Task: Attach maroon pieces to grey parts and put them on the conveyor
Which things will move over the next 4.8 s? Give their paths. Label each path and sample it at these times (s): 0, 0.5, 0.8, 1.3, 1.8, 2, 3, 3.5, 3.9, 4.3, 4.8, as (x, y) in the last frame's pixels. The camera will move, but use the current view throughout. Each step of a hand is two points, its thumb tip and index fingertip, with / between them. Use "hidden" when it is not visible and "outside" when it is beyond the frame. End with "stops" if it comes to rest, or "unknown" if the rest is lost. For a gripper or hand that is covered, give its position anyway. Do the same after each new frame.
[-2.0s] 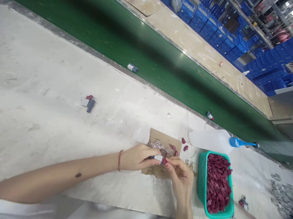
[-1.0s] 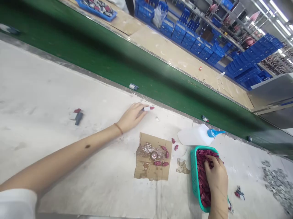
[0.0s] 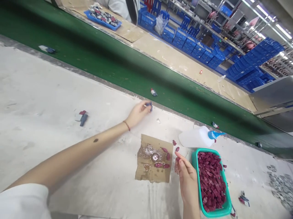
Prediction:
grey plastic part: (149, 106) (147, 136) (140, 137) (140, 136) (141, 142) (141, 143) (151, 151) (158, 139) (152, 109) (152, 97) (152, 97)
maroon plastic piece: (178, 159) (149, 152) (149, 155) (152, 151) (152, 145) (148, 143) (156, 152) (165, 140) (159, 110) (157, 98) (157, 98)
grey plastic part: (47, 49) (47, 49) (47, 49) (47, 49) (47, 49) (47, 49) (47, 49) (47, 49) (47, 49) (47, 49) (132, 92)
maroon plastic piece: hidden hidden hidden hidden hidden hidden hidden hidden hidden (220, 166) (160, 158)
left hand: (152, 105)/(151, 105) (154, 141)/(157, 135) (154, 147)/(157, 139) (154, 149)/(158, 139) (154, 144)/(143, 155) (154, 144)/(145, 155) (155, 151)/(146, 160) (153, 140)/(153, 135) (150, 110)/(152, 106) (140, 92)/(143, 87) (133, 88)/(137, 90)
right hand: (178, 158)/(175, 154) (155, 156)/(153, 162) (157, 157)/(155, 164) (161, 152)/(160, 156) (161, 149)/(161, 151) (158, 148)/(158, 150) (164, 156)/(160, 156) (206, 166)/(202, 162) (210, 163)/(207, 160) (221, 167)/(220, 166) (160, 156)/(160, 160)

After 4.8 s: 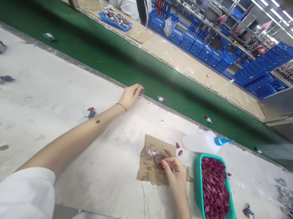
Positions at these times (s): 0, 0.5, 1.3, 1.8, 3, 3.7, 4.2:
grey plastic part: (141, 92) (147, 142) (149, 151) (147, 159) (151, 164) (152, 99) (150, 91)
maroon plastic piece: (163, 161) (158, 160) (164, 157) (155, 160) (152, 170) (156, 100) (153, 94)
left hand: (140, 88)/(144, 91) (153, 146)/(152, 143) (152, 155)/(148, 162) (152, 163)/(140, 166) (151, 167)/(155, 160) (152, 101)/(153, 96) (128, 80)/(123, 71)
right hand: (163, 159)/(163, 163) (159, 158)/(158, 165) (167, 152)/(165, 159) (157, 156)/(156, 161) (154, 166)/(147, 152) (171, 153)/(167, 148) (210, 172)/(207, 169)

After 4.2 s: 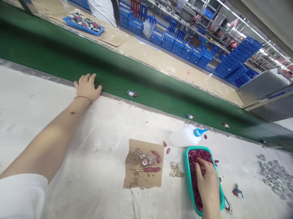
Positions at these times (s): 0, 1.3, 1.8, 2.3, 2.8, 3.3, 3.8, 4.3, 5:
grey plastic part: hidden (129, 142) (133, 147) (138, 160) (139, 160) (138, 159) (135, 160) (136, 163) (134, 151)
maroon plastic piece: hidden (146, 159) (152, 156) (150, 160) (148, 161) (150, 161) (146, 165) (145, 167) (143, 149)
left hand: (104, 85)/(97, 76) (140, 144)/(141, 138) (140, 151)/(144, 147) (143, 163)/(144, 163) (143, 164)/(145, 164) (143, 162)/(139, 167) (141, 163)/(131, 169) (142, 165)/(132, 171) (139, 150)/(143, 150)
right hand: (196, 163)/(194, 160) (145, 156)/(147, 164) (149, 153)/(149, 159) (151, 153)/(150, 160) (148, 156)/(146, 161) (151, 157)/(151, 159) (146, 163)/(146, 165) (142, 167)/(143, 170) (182, 160)/(177, 158)

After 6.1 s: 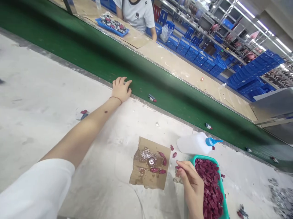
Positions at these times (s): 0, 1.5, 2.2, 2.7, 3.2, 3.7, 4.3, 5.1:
grey plastic part: (125, 83) (140, 140) (139, 145) (143, 155) (145, 154) stops
maroon plastic piece: (178, 167) (155, 155) (155, 159) (151, 161) (153, 158) stops
left hand: (132, 89)/(134, 82) (146, 148)/(150, 134) (146, 148)/(149, 148) (147, 157)/(145, 156) (148, 162)/(147, 156) (148, 163)/(145, 157) (148, 164)/(146, 159) (147, 157)/(145, 153)
right hand: (179, 168)/(174, 164) (158, 157)/(157, 161) (157, 163)/(156, 160) (155, 165)/(153, 169) (157, 159)/(156, 165) (154, 158)/(154, 164) (151, 159)/(152, 166) (183, 165)/(179, 167)

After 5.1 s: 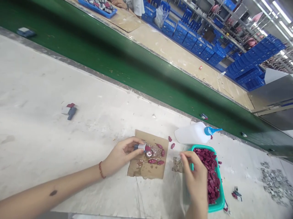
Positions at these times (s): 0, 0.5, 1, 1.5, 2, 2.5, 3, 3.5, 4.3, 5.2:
grey plastic part: (140, 147) (136, 114) (141, 86) (207, 118) stops
maroon plastic piece: (148, 148) (145, 114) (149, 88) (212, 118) stops
grey plastic part: (26, 32) (26, 32) (26, 32) (26, 32) (26, 32) (26, 32) (26, 32) (26, 32) (26, 32) (109, 67)
maroon plastic piece: hidden hidden hidden (169, 145) (172, 143) (175, 143) stops
left hand: (145, 149)/(143, 145) (143, 117)/(145, 113) (148, 92)/(149, 85) (152, 101)/(150, 87) (151, 101)/(149, 89) (150, 100)/(148, 91) (150, 101)/(148, 91) (150, 101)/(148, 91) (149, 100)/(148, 92) (144, 93)/(141, 84)
right hand: (182, 156)/(178, 157) (197, 165)/(196, 166) unknown

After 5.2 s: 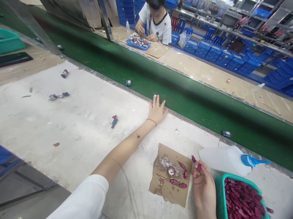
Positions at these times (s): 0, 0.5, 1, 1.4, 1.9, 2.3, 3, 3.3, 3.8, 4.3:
grey plastic part: (149, 93) (165, 101) (166, 138) (162, 151) (158, 150) (164, 163) (167, 161) (167, 168) (169, 172) (168, 173)
maroon plastic piece: (199, 167) (194, 166) (194, 171) (189, 168) (184, 172) (172, 171) (174, 173) (174, 174) (176, 176) (173, 175)
left hand: (168, 110)/(165, 101) (165, 103)/(166, 97) (168, 125)/(166, 136) (167, 141)/(165, 152) (164, 151)/(160, 153) (167, 158)/(166, 157) (170, 164)/(170, 167) (167, 170)/(173, 170) (167, 174)/(173, 174) (168, 175)/(173, 174)
right hand: (202, 164)/(199, 163) (197, 166)/(195, 162) (196, 165)/(192, 167) (191, 166)/(187, 165) (187, 166)/(184, 171) (173, 169)/(171, 176) (172, 168)/(169, 175) (172, 168)/(171, 176) (181, 171)/(178, 180) (177, 171)/(173, 179)

